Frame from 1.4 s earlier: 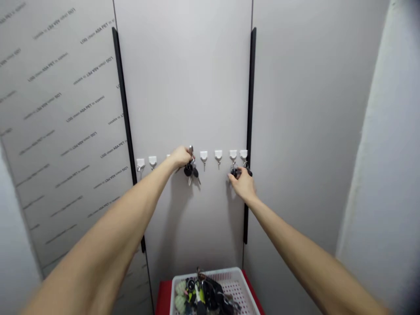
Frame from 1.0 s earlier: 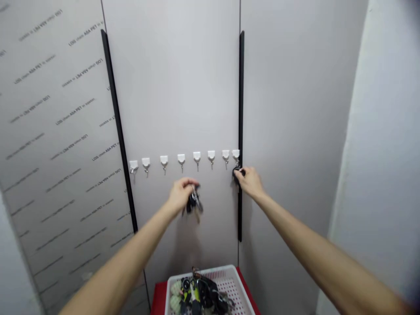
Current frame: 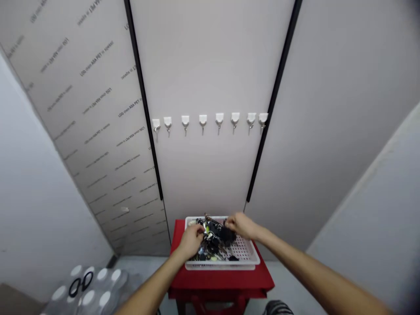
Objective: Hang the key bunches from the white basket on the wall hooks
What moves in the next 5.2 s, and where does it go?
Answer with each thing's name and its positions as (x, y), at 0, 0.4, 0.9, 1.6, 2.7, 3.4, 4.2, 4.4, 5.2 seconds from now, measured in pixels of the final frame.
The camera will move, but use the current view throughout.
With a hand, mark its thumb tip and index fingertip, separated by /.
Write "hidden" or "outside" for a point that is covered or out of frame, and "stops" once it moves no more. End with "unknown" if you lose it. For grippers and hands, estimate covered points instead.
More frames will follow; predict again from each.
black key fob on leather strap: hidden hidden hidden hidden (179, 205) (141, 151) (146, 155) (154, 158) (154, 158)
left hand: (201, 237)/(206, 234) (192, 166)/(199, 189) (191, 153)/(197, 180) (192, 228)/(194, 228) (190, 190)/(189, 184) (156, 139)/(154, 139) (156, 149)/(155, 146) (165, 175)/(166, 171) (197, 233)/(199, 222)

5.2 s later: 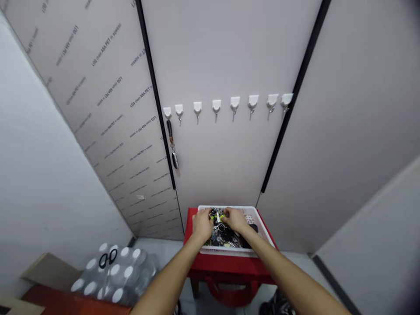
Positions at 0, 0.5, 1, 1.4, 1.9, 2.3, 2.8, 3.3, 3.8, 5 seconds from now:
key bunch with neon tag and black lanyard: (219, 217) (220, 208) (219, 207) (220, 216) (226, 200) (212, 196) (190, 180) (182, 152) (184, 156) (184, 156)
left hand: (211, 220)/(212, 210) (210, 208)/(208, 204) (220, 196)/(219, 189) (223, 197)/(225, 187) (217, 209)/(215, 207) (207, 175)/(207, 174) (179, 144)/(175, 138) (175, 114)/(177, 113) (175, 135)/(178, 129) (221, 223)/(222, 226)
right hand: (224, 218)/(224, 217) (228, 203)/(232, 205) (233, 212)/(229, 198) (224, 199)/(221, 195) (232, 187)/(232, 183) (213, 187)/(209, 176) (179, 152)/(185, 151) (179, 123)/(184, 124) (187, 142)/(188, 140) (237, 225)/(232, 226)

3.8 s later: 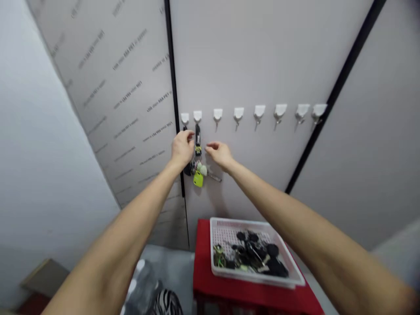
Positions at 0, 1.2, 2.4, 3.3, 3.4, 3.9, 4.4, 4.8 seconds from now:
black key bunch on metal clip: hidden (244, 248) (234, 228) (232, 208) (229, 206) (220, 168) (215, 149) (214, 151)
left hand: (194, 144)/(197, 138) (240, 245)/(241, 249) (233, 223)/(234, 219) (241, 204)/(241, 205) (236, 196)/(238, 201) (223, 157)/(222, 159) (219, 152)/(216, 148) (227, 229)/(229, 223)
right hand: (206, 152)/(205, 150) (259, 250)/(254, 251) (243, 238)/(238, 223) (244, 191)/(243, 195) (242, 188)/(239, 190) (220, 149)/(225, 147) (217, 134)/(221, 135) (245, 234)/(242, 233)

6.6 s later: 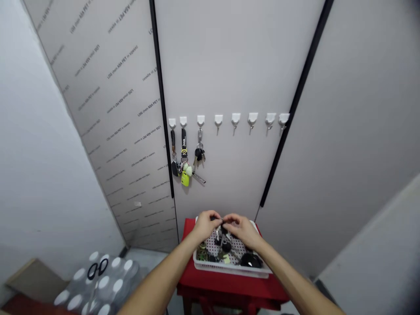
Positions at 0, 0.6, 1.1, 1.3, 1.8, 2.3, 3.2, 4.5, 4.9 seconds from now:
ring of small black-headed keys: (221, 231) (222, 186) (216, 136) (216, 139) stops
oval black keys on metal clip: hidden hidden hidden hidden hidden (227, 237) (222, 242) (238, 143) (233, 149)
left hand: (220, 222)/(222, 222) (217, 181)/(218, 178) (213, 133)/(215, 132) (210, 141)/(212, 138) (223, 238)/(224, 232) (223, 242)/(222, 229) (220, 234)/(222, 225) (235, 136)/(237, 134) (228, 168)/(230, 161)
right hand: (226, 224)/(223, 223) (220, 176)/(219, 178) unknown

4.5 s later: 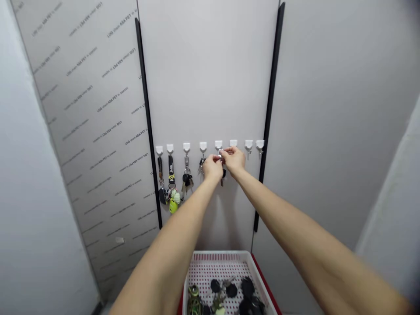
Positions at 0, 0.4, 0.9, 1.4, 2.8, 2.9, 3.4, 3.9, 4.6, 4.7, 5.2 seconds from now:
black-headed keys on small ring: hidden (229, 286) (224, 292) (218, 284) (233, 166) stops
pair of black-headed keys: hidden (246, 283) (246, 283) (246, 283) (246, 283) (246, 283) (245, 289) (239, 276) (242, 214) (244, 196) (248, 159)
left hand: (218, 163)/(220, 160) (215, 195)/(217, 187) (212, 290)/(215, 278) (213, 289)/(218, 275) (232, 185)/(232, 176) (231, 204)/(232, 194) (233, 298)/(238, 292) (231, 295)/(236, 288) (246, 221)/(243, 211) (248, 204)/(244, 193) (252, 175)/(249, 163)
right hand: (220, 152)/(222, 153) (224, 179)/(222, 176) (227, 288)/(226, 284) (223, 280)/(221, 283) unknown

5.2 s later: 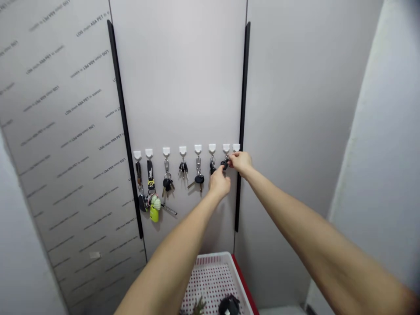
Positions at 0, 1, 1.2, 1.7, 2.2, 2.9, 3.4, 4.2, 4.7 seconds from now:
black key fob on leather strap: (140, 187) (140, 187) (140, 187) (140, 187) (140, 187) (140, 187) (140, 187) (131, 158) (131, 180)
key bunch with neon tag and black lanyard: (154, 201) (154, 201) (154, 201) (154, 201) (154, 201) (154, 201) (154, 201) (144, 197) (141, 188)
black key bunch on metal clip: (167, 181) (167, 181) (167, 181) (167, 181) (167, 181) (167, 181) (166, 178) (165, 172) (173, 170)
bunch of large black-headed keys: (229, 305) (220, 303) (217, 287) (231, 230) (238, 166) (235, 168) stops
left hand: (227, 179)/(225, 167) (217, 314)/(217, 304) (213, 297)/(214, 286) (226, 236)/(229, 224) (238, 176)/(238, 165) (183, 211)/(167, 185) (169, 200)/(152, 171) (137, 164)/(138, 163) (144, 155)/(141, 163)
right hand: (229, 158)/(227, 159) (224, 300)/(224, 304) (221, 280)/(221, 288) (232, 216)/(231, 219) (242, 156)/(240, 157) (195, 209)/(203, 181) (171, 201)/(186, 169) (160, 162)/(161, 168) (160, 159)/(160, 163)

